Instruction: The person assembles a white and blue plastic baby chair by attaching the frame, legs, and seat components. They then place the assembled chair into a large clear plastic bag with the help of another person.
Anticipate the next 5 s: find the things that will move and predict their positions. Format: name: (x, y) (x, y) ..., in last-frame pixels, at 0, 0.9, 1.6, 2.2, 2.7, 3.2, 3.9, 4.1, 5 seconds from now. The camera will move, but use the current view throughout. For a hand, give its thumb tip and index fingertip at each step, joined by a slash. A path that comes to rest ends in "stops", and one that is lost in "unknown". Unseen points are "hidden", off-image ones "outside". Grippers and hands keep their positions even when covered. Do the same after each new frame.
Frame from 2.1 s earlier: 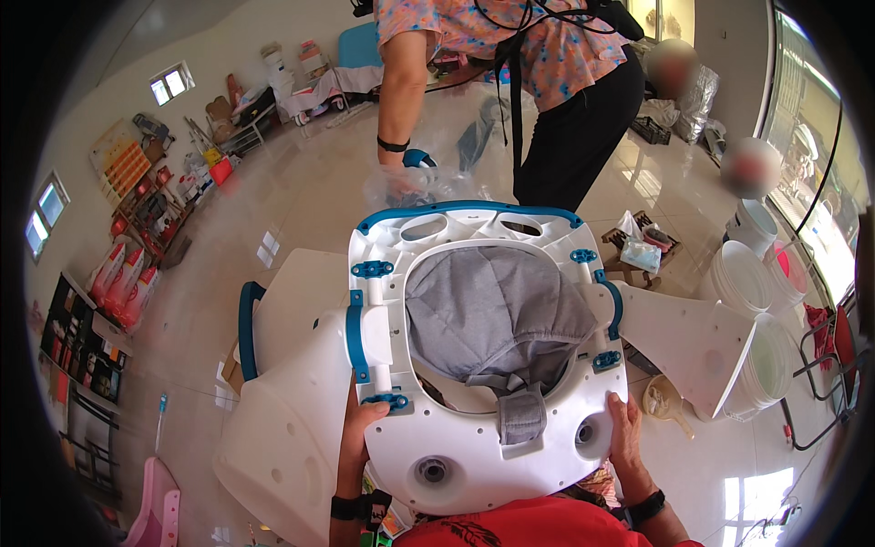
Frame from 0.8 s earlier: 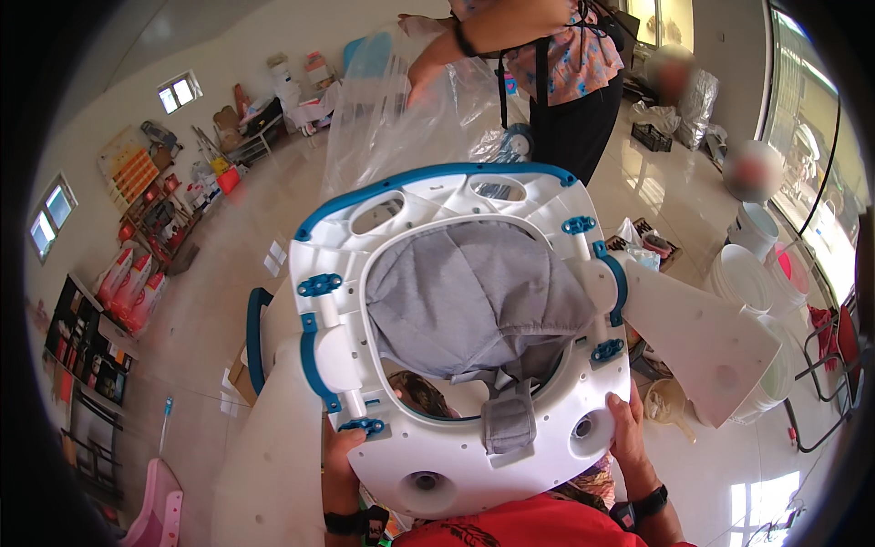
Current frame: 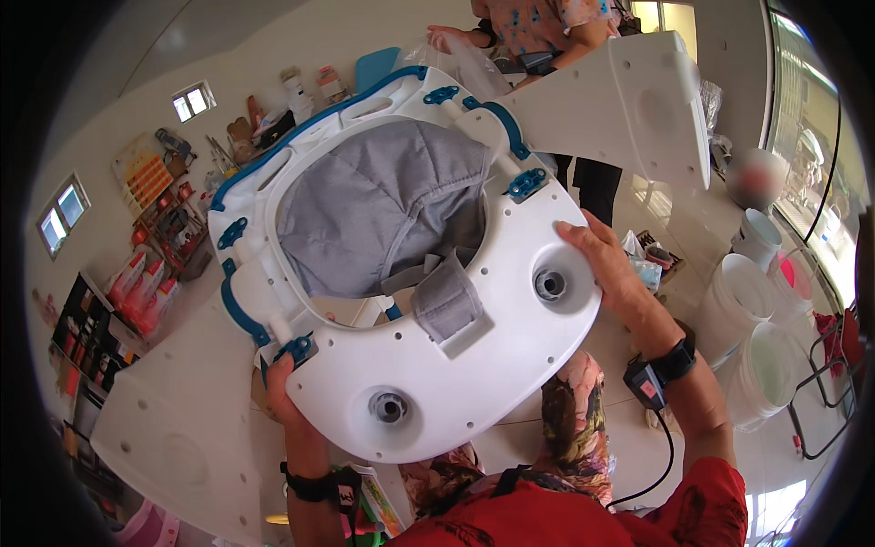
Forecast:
white and blue baby chair seat with grey fabric: (403, 260) (484, 295) (328, 343) (511, 263) (527, 244) (534, 274) (524, 284) (530, 286) (532, 284)
left hand: (283, 353)/(313, 322) (354, 368)/(394, 341) (259, 424)/(282, 384) (360, 314)/(401, 294) (383, 291)/(429, 269) (398, 307)/(439, 294) (400, 288)/(429, 284) (404, 300)/(433, 296) (429, 309)/(449, 307)
right hand: (564, 224)/(555, 213) (634, 303)/(631, 284) (426, 323)/(425, 290) (675, 314)/(673, 291) (686, 354)/(685, 331) (696, 342)/(710, 309) (705, 350)/(710, 317) (716, 326)/(722, 299) (648, 244)/(644, 247)

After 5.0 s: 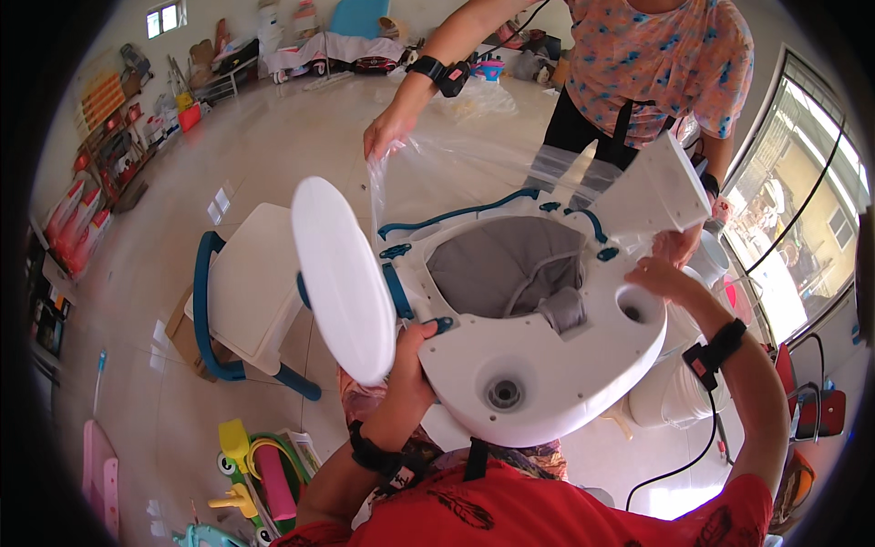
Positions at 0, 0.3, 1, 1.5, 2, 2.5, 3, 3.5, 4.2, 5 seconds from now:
white and blue baby chair seat with grey fabric: (526, 304) (510, 311) (496, 308) (477, 301) (472, 305) (495, 297) (506, 280) (502, 302) (502, 314) (500, 299)
large clear plastic bag: (472, 178) (472, 178) (472, 178) (472, 178) (472, 178) (472, 178) (465, 312) (439, 281) (433, 246) (422, 236)
left hand: (427, 323)/(447, 321) (421, 336)/(429, 325) (368, 309)/(433, 287) (417, 310)/(436, 295) (398, 306)/(439, 294) (428, 337)/(426, 316) (423, 300)/(420, 305) (386, 295)/(391, 281) (339, 290)/(351, 282) (311, 271)/(336, 267)
right hand: (630, 281)/(626, 281) (576, 297)/(585, 260) (398, 227)/(373, 193) (384, 114)/(366, 114) (380, 199)/(389, 143) (562, 377)/(549, 319) (583, 329)/(568, 253) (570, 344)/(548, 292) (494, 392)/(478, 368) (504, 390)/(490, 372)

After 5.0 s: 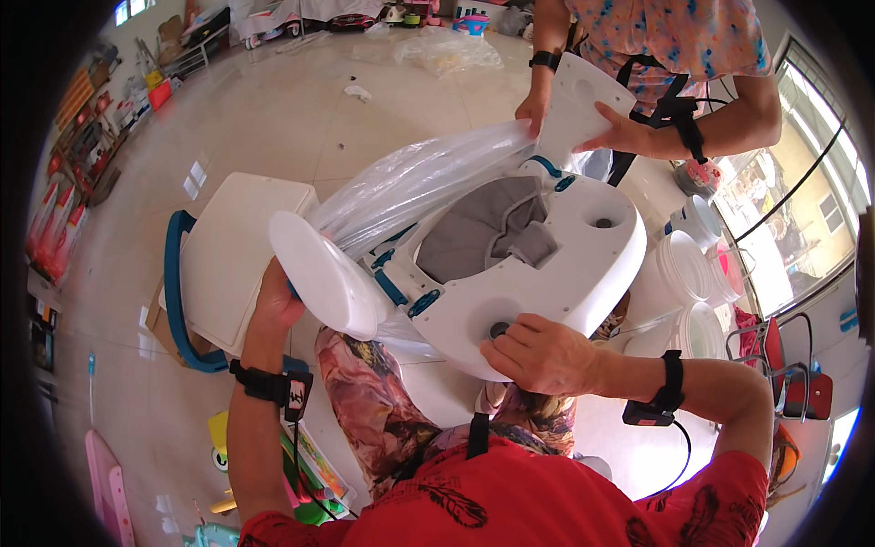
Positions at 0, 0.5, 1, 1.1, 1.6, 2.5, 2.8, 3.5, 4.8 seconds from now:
white and blue baby chair seat with grey fabric: (503, 260) (496, 248) (473, 226) (474, 217) (477, 189) (472, 149) (462, 145) (460, 164) (456, 153)
large clear plastic bag: (410, 191) (408, 168) (415, 122) (419, 113) (426, 114) (456, 119) (450, 121) (443, 130) (421, 105)
left hand: (286, 240)/(314, 233) (271, 232)/(295, 218) (277, 195)/(292, 176) (287, 199)/(301, 180) (350, 203)/(357, 189) (520, 221)/(529, 214) (529, 203)/(538, 195) (480, 208)/(484, 196) (499, 209)/(489, 144)
right hand: (511, 363)/(495, 345) (514, 350)/(494, 332) (515, 316)/(489, 290) (518, 305)/(496, 283) (531, 277)/(514, 243) (433, 185)/(436, 148) (414, 171)/(416, 140) (525, 200)/(519, 194) (472, 205)/(477, 209)

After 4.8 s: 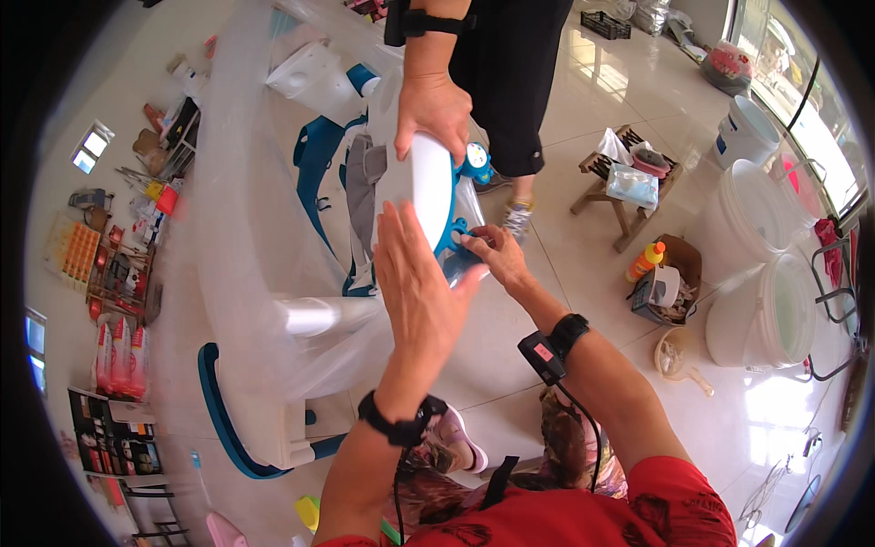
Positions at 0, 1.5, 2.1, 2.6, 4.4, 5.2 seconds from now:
white and blue baby chair seat with grey fabric: (403, 198) (300, 163) (320, 162) (333, 166) (311, 175) (311, 175)
large clear plastic bag: (294, 205) (253, 175) (288, 168) (307, 171) (278, 242) (288, 208)
left hand: (471, 265)/(405, 200) (307, 210)/(276, 174) (324, 194)/(301, 155) (332, 193)/(311, 154) (344, 322)/(345, 308) (227, 441)/(225, 442)
right hand: (461, 240)/(476, 230) (423, 210)/(425, 208) (428, 249)/(435, 241) (399, 256)/(400, 246) (441, 334)/(411, 301) (408, 281)/(389, 275)

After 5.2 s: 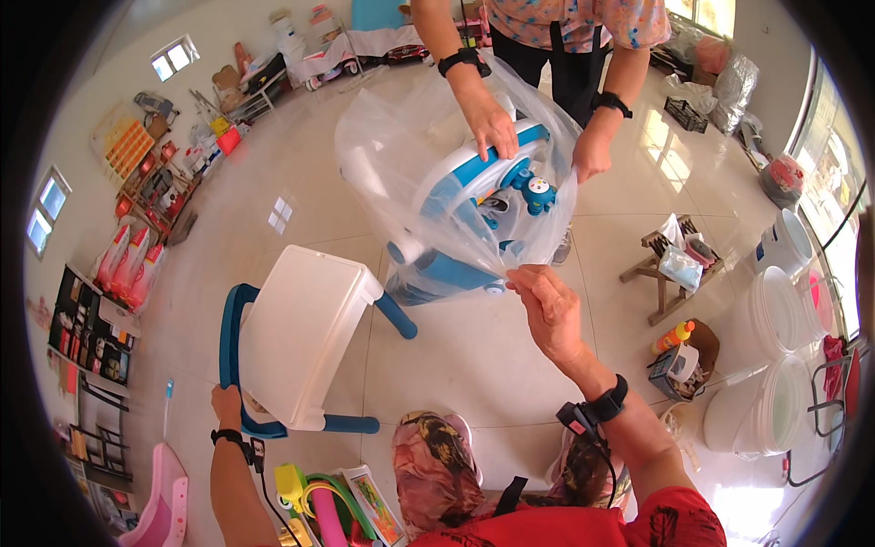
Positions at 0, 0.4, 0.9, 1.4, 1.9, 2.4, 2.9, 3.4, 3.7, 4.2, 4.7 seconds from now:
white and blue baby chair seat with grey fabric: (472, 178) (472, 178) (472, 178) (472, 178) (472, 178) (472, 178) (472, 178) (472, 178) (504, 170) (498, 189) (498, 189)
large clear plastic bag: (451, 185) (463, 164) (478, 147) (478, 147) (478, 147) (478, 147) (478, 147) (478, 147) (478, 147) (478, 147) (467, 173)
curved blue handle bar: (230, 356) (134, 252) (350, 20) (419, 33) (432, 93) (490, 121) (461, 116) (487, 164) (403, 246) stops
left hand: (232, 383)/(229, 383) (188, 311)/(183, 308) (412, 95)/(373, 88) (417, 128)/(387, 109) (431, 177)/(407, 165) (468, 193)/(445, 172) (461, 191)/(428, 178) (470, 219)/(443, 205) (531, 227)/(506, 203) (538, 269)/(533, 247) (472, 283)/(455, 268)
right hand: (526, 287)/(517, 276) (527, 270)/(525, 256) (530, 313)/(542, 271) (528, 323)/(539, 280) (527, 323)/(537, 281) (556, 299)/(573, 262) (546, 308)/(561, 273) (544, 311)/(557, 275) (546, 311)/(559, 276) (565, 289)/(565, 272) (577, 267)/(576, 256)

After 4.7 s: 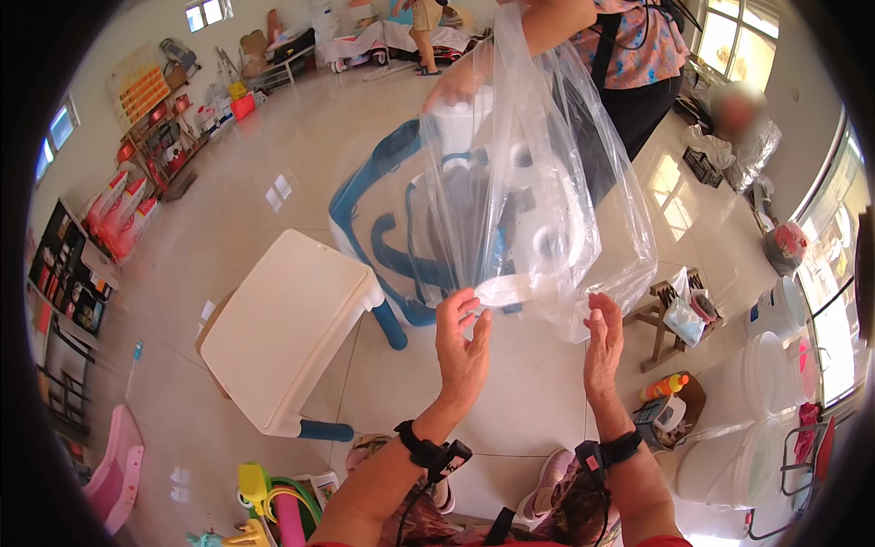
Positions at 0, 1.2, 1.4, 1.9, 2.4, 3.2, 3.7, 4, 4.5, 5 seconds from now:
white and blue baby chair seat with grey fabric: (520, 212) (485, 208) (484, 208) (446, 197) stops
large clear plastic bag: (506, 191) (480, 196) (477, 193) (473, 187) (435, 185) (396, 193) (395, 187) (421, 185) (413, 174) (401, 177)
curved blue handle bar: (410, 263) (410, 263) (410, 263) (410, 263) (410, 263) (396, 245) (400, 223) (550, 184) (559, 167) (572, 143)
left hand: (489, 312)/(471, 292) (487, 300)/(464, 280) (489, 300)/(465, 279) (490, 301)/(467, 282) (504, 287)/(443, 269) (502, 336)/(513, 321) (490, 314)/(496, 331) (480, 293)/(491, 277) (469, 263)/(478, 243) (476, 265)/(491, 238)
right hand: (599, 311)/(595, 298) (549, 171)/(535, 179) (541, 179)/(531, 187) (552, 166)/(543, 175) (459, 241)/(443, 269) (441, 238)/(433, 223) (502, 203)/(483, 186) (570, 189)/(548, 159) (607, 147)/(572, 116) (615, 121)/(574, 93)

